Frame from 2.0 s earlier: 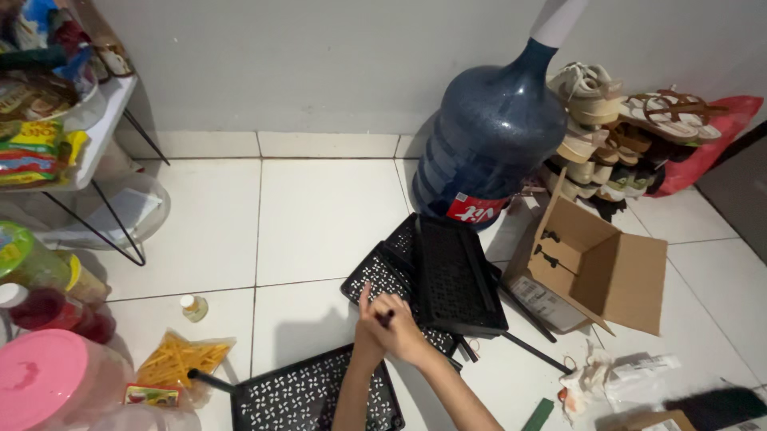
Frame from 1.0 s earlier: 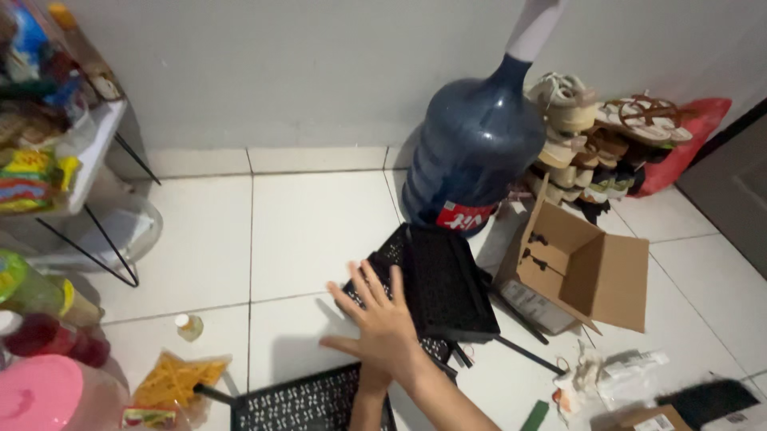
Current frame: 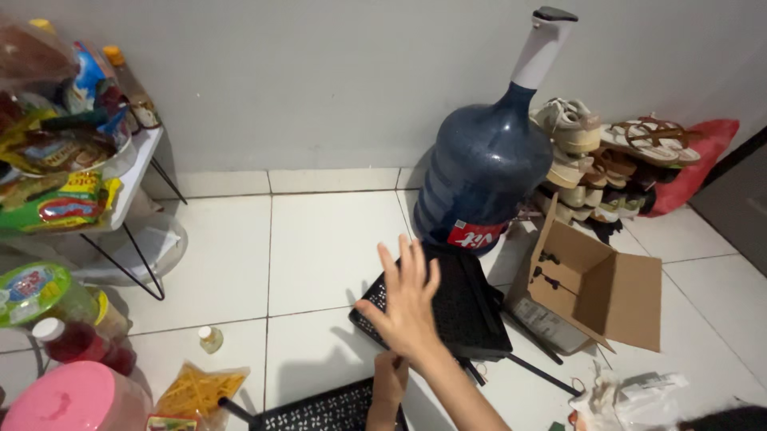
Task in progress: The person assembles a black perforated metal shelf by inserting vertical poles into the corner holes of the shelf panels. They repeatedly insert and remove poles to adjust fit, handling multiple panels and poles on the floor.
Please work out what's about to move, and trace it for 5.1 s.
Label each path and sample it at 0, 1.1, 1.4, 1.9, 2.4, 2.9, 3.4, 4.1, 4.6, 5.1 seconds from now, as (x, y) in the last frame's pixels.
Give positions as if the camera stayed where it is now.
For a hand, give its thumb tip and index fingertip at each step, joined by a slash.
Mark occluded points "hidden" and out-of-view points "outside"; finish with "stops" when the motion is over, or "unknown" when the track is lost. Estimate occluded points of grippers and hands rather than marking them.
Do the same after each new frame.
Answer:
black perforated shelf panel: (324, 414) (331, 427) (329, 418) (329, 414) (332, 428) outside outside outside outside outside
black metal pole: hidden hidden hidden (444, 375) (444, 375) (444, 375) (444, 375) (444, 375) (444, 375) (428, 373)
left hand: (408, 353)/(409, 353) (393, 395)/(366, 358) (390, 401)/(367, 366) (391, 401)/(367, 366) (390, 400)/(367, 362) (390, 415)/(355, 388) (379, 422)/(343, 398) (379, 426)/(344, 401) (380, 423)/(346, 397) outside
right hand: (355, 302)/(384, 246) (375, 354)/(386, 365) (401, 330)/(400, 359) (387, 339)/(390, 368) (391, 337)/(394, 363) (420, 375)/(419, 352) (456, 395)/(464, 391) (391, 352)/(394, 351) (411, 374)/(419, 352) (437, 381)/(447, 375)

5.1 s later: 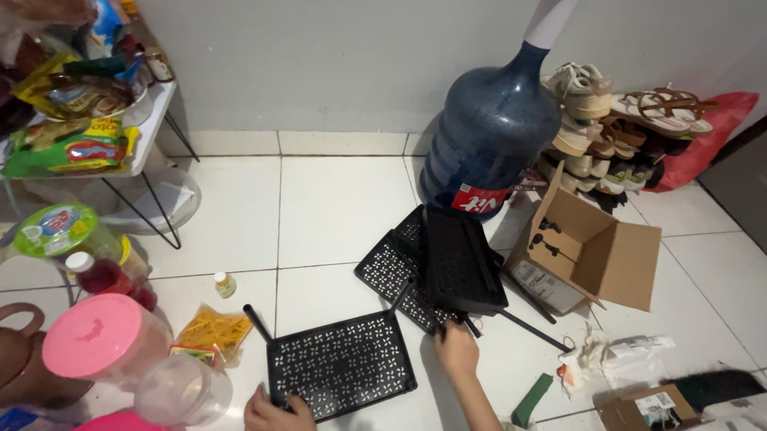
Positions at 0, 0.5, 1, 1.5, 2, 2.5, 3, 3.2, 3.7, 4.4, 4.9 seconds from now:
black perforated shelf panel: (340, 368) (350, 365) (347, 369) (359, 362) (362, 319) (368, 291) (383, 295) (384, 301) (388, 304) (354, 271) (337, 246)
black metal pole: (401, 296) (401, 296) (406, 309) (414, 329) (425, 359) (416, 344) (389, 398) (389, 398) hidden hidden hidden
black metal pole: (258, 324) (258, 324) (258, 324) (290, 360) (291, 388) (299, 366) (298, 352) (300, 350) (257, 427) hidden hidden
black metal pole: (429, 320) (373, 355) (396, 380) (396, 380) hidden hidden hidden hidden hidden hidden hidden
left hand: (288, 398)/(262, 390) (330, 388)/(312, 368) (370, 319)/(362, 300) (372, 325)/(365, 317) (369, 301)/(365, 281) (381, 300)/(386, 280) (397, 321)/(399, 324) (398, 328)/(400, 332) (282, 351)/(274, 329) (294, 298)/(302, 292) (297, 298)/(305, 293)
right hand: (436, 333)/(446, 328) (387, 370)/(396, 371) (377, 317)/(380, 301) (451, 316)/(448, 313) (421, 312)/(416, 317) (408, 349)/(412, 351) (493, 291)/(443, 291) (464, 296)/(452, 285) (464, 303)/(458, 271) (418, 292)/(416, 290) (306, 334)/(303, 331)

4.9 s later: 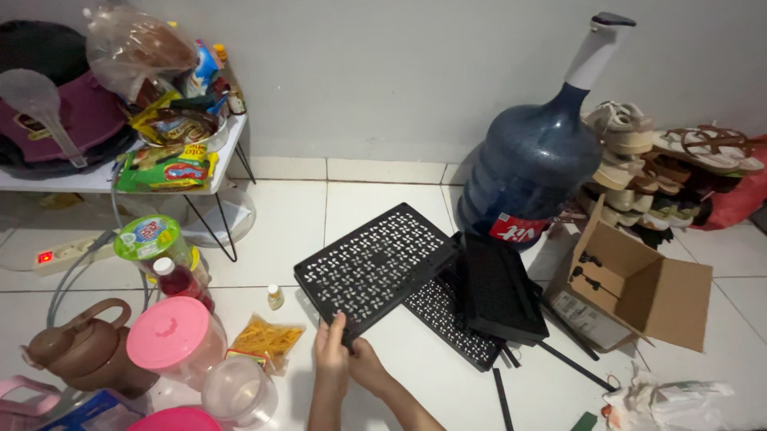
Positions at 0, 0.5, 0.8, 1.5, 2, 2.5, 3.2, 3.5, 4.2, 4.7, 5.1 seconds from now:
black perforated shelf panel: (376, 269) (389, 278) (396, 277) (397, 277) (356, 314) (373, 317) (375, 359) (378, 353) (378, 356) stops
black metal pole: hidden hidden hidden hidden (412, 333) (430, 342) (414, 348) (408, 351) hidden hidden hidden
black metal pole: (512, 357) (512, 357) (512, 357) (512, 357) (512, 357) (512, 357) (512, 357) (512, 357) (513, 369) (462, 381) (458, 362)
left hand: (337, 318)/(344, 314) (344, 286)/(343, 289) (351, 290)/(349, 288) (357, 288)/(355, 285) (346, 313)/(358, 310) (350, 320)/(365, 320) (319, 366)/(320, 351) (315, 355)/(327, 347) (498, 379)/(494, 371) (381, 363)/(379, 364) (376, 425)/(375, 396)
right hand: (341, 356)/(338, 352) (346, 350)/(346, 341) (348, 340)/(352, 325) (352, 346)/(352, 344) (402, 346)/(404, 341) (411, 343)/(409, 346) (396, 361)/(384, 349) (393, 357)/(386, 338) (512, 371)/(515, 362) (422, 410)/(425, 399) (426, 353)/(408, 374)

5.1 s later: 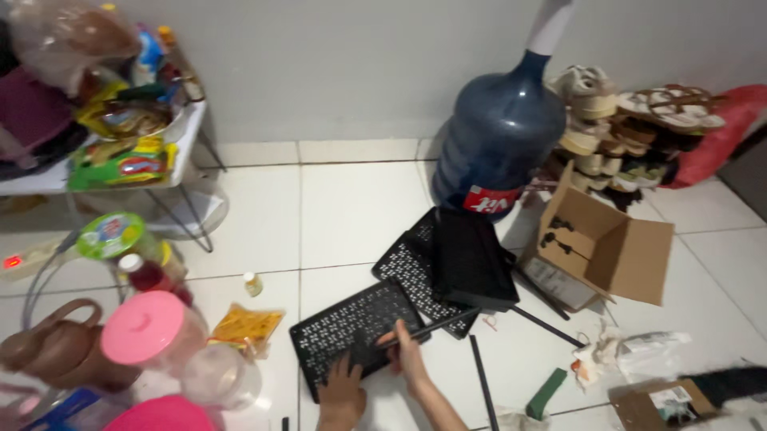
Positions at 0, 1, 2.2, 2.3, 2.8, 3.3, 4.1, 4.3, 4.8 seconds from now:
black perforated shelf panel: (357, 335) (364, 350) (357, 342) (361, 339) (358, 340) (353, 331) (351, 338) stops
black metal pole: (425, 330) (305, 326) (287, 329) (283, 336) (293, 344) (287, 344) (285, 325) (266, 326) (290, 327)
left hand: (359, 395)/(357, 368) (324, 369)/(288, 353) (328, 367)/(289, 354) (330, 370)/(293, 355) (327, 354)/(291, 349) (327, 355)/(292, 348) (326, 360)/(289, 353) (327, 366)/(291, 354) (307, 322)/(307, 324)
right hand: (400, 325)/(384, 346) (291, 335)/(297, 336) (280, 324)/(289, 339) (276, 338)/(286, 345) (280, 344)/(301, 351) (277, 346)/(291, 349) (269, 323)/(277, 336) (266, 313)/(271, 329) (273, 313)/(283, 329)

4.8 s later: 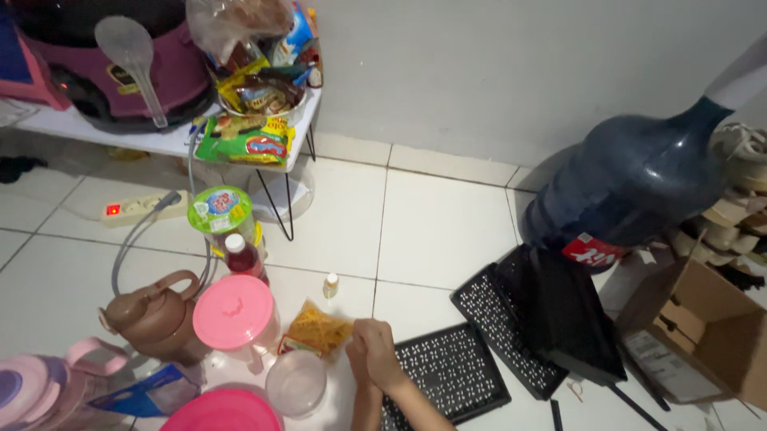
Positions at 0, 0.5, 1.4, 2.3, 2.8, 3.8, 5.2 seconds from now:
black perforated shelf panel: (441, 378) (445, 381) (441, 374) (426, 396) (423, 340) (433, 297) (414, 296)
black metal pole: (372, 343) (379, 344) (374, 349) (371, 339) (478, 403) (415, 383) hidden
left hand: (375, 334)/(374, 336) (383, 338)/(385, 329) (380, 328)/(379, 342) (360, 389)/(354, 375) (413, 340)/(418, 315) (460, 378)/(458, 357) (425, 360)/(410, 332)
right hand: (362, 326)/(368, 346) (388, 344)/(389, 316) (382, 363)/(382, 330) (450, 403)/(459, 379) (526, 322)/(475, 332) (474, 372)/(459, 342) (458, 308)/(492, 283)

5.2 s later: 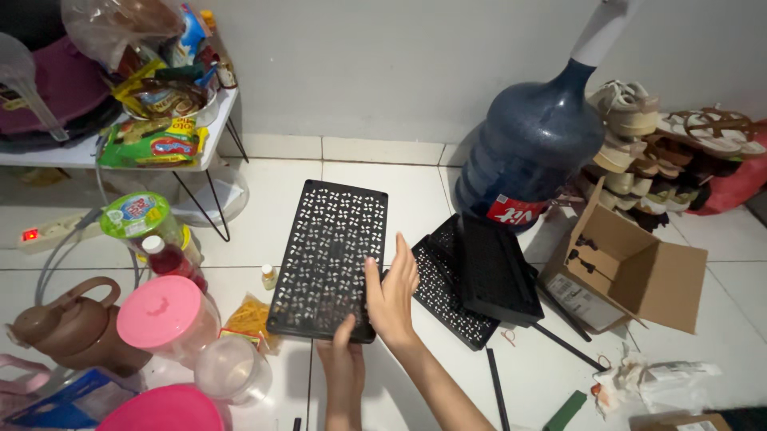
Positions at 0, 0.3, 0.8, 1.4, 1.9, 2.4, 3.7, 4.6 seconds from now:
black perforated shelf panel: (331, 260) (321, 261) (320, 261) (322, 257) (319, 255) (317, 255) (336, 281) (332, 282)
black metal pole: hidden hidden hidden hidden hidden hidden (417, 301) (442, 372)
left hand: (349, 316)/(337, 295) (342, 312)/(330, 294) (342, 313)/(330, 294) (325, 308)/(331, 292) (323, 307)/(331, 290) (327, 302)/(329, 285) (366, 314)/(347, 272) (349, 287)/(364, 260)
right hand: (368, 263)/(400, 237) (395, 267)/(397, 252) (323, 244)/(348, 206) (341, 251)/(361, 224) (336, 259)/(348, 231) (338, 248)/(346, 228) (399, 294)/(404, 290) (398, 293)/(412, 328)

